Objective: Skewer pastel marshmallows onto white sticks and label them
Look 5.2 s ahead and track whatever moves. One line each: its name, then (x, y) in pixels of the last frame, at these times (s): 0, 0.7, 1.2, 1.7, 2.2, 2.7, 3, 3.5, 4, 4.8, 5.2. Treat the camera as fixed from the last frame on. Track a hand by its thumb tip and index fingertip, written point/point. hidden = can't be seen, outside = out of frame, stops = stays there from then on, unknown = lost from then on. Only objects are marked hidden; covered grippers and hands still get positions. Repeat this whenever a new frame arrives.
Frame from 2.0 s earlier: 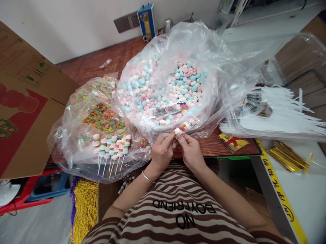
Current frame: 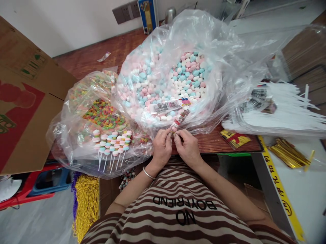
wrapped marshmallow skewer: (179, 120) (179, 121) (175, 118) (169, 150) (166, 171) (161, 162) (102, 174) hidden hidden hidden hidden
clear printed wrapper: (171, 105) (171, 105) (171, 105) (171, 105) (171, 105) (171, 105) (171, 105) (171, 105) (171, 105) (166, 106) (166, 110)
gold twist tie: (172, 133) (171, 131) (172, 132) (178, 136) hidden hidden hidden hidden hidden hidden hidden
left hand: (170, 134)/(175, 129) (168, 135)/(173, 127) (172, 133)/(173, 131) (161, 136)/(162, 129) (173, 159)/(173, 124) (165, 142)/(149, 114) (108, 160)/(97, 141) (110, 190)/(98, 166) (176, 123)/(182, 112) (177, 123)/(181, 120) (178, 121)/(181, 118)
right hand: (175, 135)/(173, 140) (172, 132)/(171, 136) (174, 133)/(174, 135) (178, 138)/(180, 143) (168, 148)/(169, 154) (150, 144)/(156, 145) (108, 176)/(109, 175) (128, 193)/(131, 191) (186, 102)/(182, 98) (181, 95)/(178, 96) (181, 98)/(178, 100)

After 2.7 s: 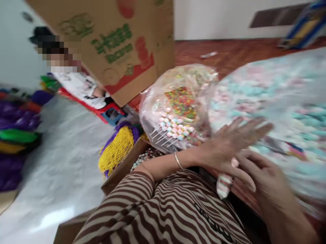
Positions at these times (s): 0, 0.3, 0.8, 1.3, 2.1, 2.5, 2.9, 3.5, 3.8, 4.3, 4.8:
wrapped marshmallow skewer: (226, 180) (176, 143) hidden hidden hidden hidden hidden hidden hidden hidden hidden
clear printed wrapper: (279, 146) (279, 146) (279, 146) (279, 146) (256, 134) (251, 137) (256, 135) (256, 133) (238, 137) (227, 142) (226, 145)
left hand: (258, 170)/(266, 132) (185, 137)/(187, 117) (163, 156)/(171, 134) (274, 162)/(300, 158) (275, 163)/(286, 164) (276, 161)/(285, 162) (267, 155)/(273, 155) (298, 150)/(275, 124) (269, 136)/(258, 137) (249, 142)/(233, 141) (248, 144)/(235, 144)
right hand: (229, 156)/(231, 162) (180, 148)/(179, 148) (164, 170)/(164, 170) (309, 151)/(304, 142) (306, 138)/(293, 136) (297, 140)/(287, 140) (291, 136)/(281, 134) (309, 142)/(293, 136) (276, 144)/(277, 133) (261, 149)/(259, 163) (249, 151)/(245, 158)

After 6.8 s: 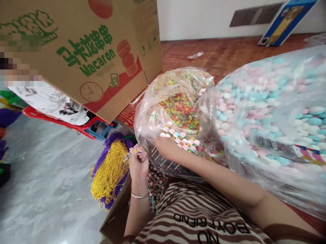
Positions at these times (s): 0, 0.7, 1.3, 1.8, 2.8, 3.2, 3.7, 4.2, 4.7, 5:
marshmallow skewer: hidden (204, 143) (248, 164) (250, 168) (261, 169) (266, 171) (264, 170) (245, 162) (242, 162) (241, 158)
clear printed wrapper: (134, 153) (167, 141) (190, 144) (195, 147) (201, 146) (202, 147) (213, 148) (224, 150) (228, 153) (231, 152)
left hand: (131, 145)/(136, 149) (167, 134)/(165, 143) (196, 139)/(186, 141) (201, 139)/(192, 142) (210, 139)/(198, 146) (210, 138)/(200, 147) (215, 140)/(208, 141) (224, 132)/(220, 138) (235, 135)/(227, 139) (243, 139)/(234, 144)

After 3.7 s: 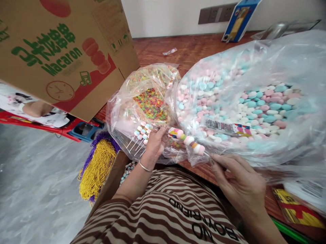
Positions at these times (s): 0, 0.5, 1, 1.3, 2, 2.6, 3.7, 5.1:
marshmallow skewer: (187, 140) (183, 139) (182, 139) (182, 136) (181, 133) (186, 130) (205, 140) (237, 141)
clear printed wrapper: (168, 132) (175, 132) (178, 134) (180, 133) (181, 133) (185, 128) (205, 138) (238, 140)
left hand: (168, 124)/(166, 127) (174, 118)/(172, 123) (182, 119)/(178, 123) (187, 121)/(183, 127) (182, 116)/(184, 123) (192, 122)/(192, 123) (220, 161)/(212, 158) (239, 158)/(229, 156)
right hand: (213, 162)/(209, 159) (200, 160)/(198, 159) (192, 157)/(190, 162) (190, 153)/(188, 157) (189, 151)/(186, 152) (192, 151)/(192, 160) (215, 160)/(206, 162) (256, 185)/(248, 185)

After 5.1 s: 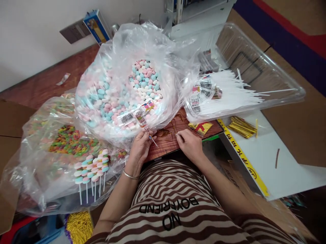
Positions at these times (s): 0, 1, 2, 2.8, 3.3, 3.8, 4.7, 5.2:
marshmallow skewer: (143, 122) (155, 134) (159, 128) (158, 125) (158, 125) (150, 122) (135, 163) (82, 180)
clear printed wrapper: (142, 121) (155, 132) (160, 127) (159, 124) (158, 124) (150, 121) (134, 163) (82, 180)
gold twist tie: hidden (162, 143) (153, 141) (152, 138) (153, 138) (150, 137) (121, 167) (99, 191)
left hand: (150, 132)/(150, 134) (157, 146)/(159, 149) (149, 139)/(154, 140) (151, 137)/(152, 138) (152, 139)/(154, 136) (150, 136)/(153, 134) (143, 148)/(143, 128) (45, 171)/outside
right hand: (178, 135)/(177, 139) (162, 142)/(163, 147) (160, 147)/(161, 151) (154, 138)/(157, 143) (155, 136)/(158, 142) (151, 136)/(151, 140) (145, 158)/(146, 163) (97, 191)/(104, 192)

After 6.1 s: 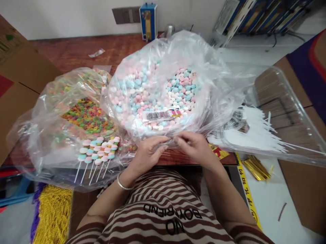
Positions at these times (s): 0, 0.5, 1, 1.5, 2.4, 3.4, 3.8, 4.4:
clear printed wrapper: (163, 115) (161, 117) (161, 118) (159, 116) (157, 120) (140, 127) (137, 129) (140, 131)
left hand: (165, 146)/(170, 140) (163, 130)/(165, 125) (162, 131)/(164, 125) (162, 131)/(164, 125) (161, 117)/(162, 115) (134, 121)/(138, 128) (132, 123)/(135, 130) (142, 126)/(141, 129)
right hand: (175, 139)/(172, 141) (171, 115)/(171, 108) (172, 117)/(173, 115) (171, 111)/(168, 108) (171, 110)/(170, 116) (154, 131)/(151, 123) (149, 132)/(147, 126) (149, 132)/(147, 134)

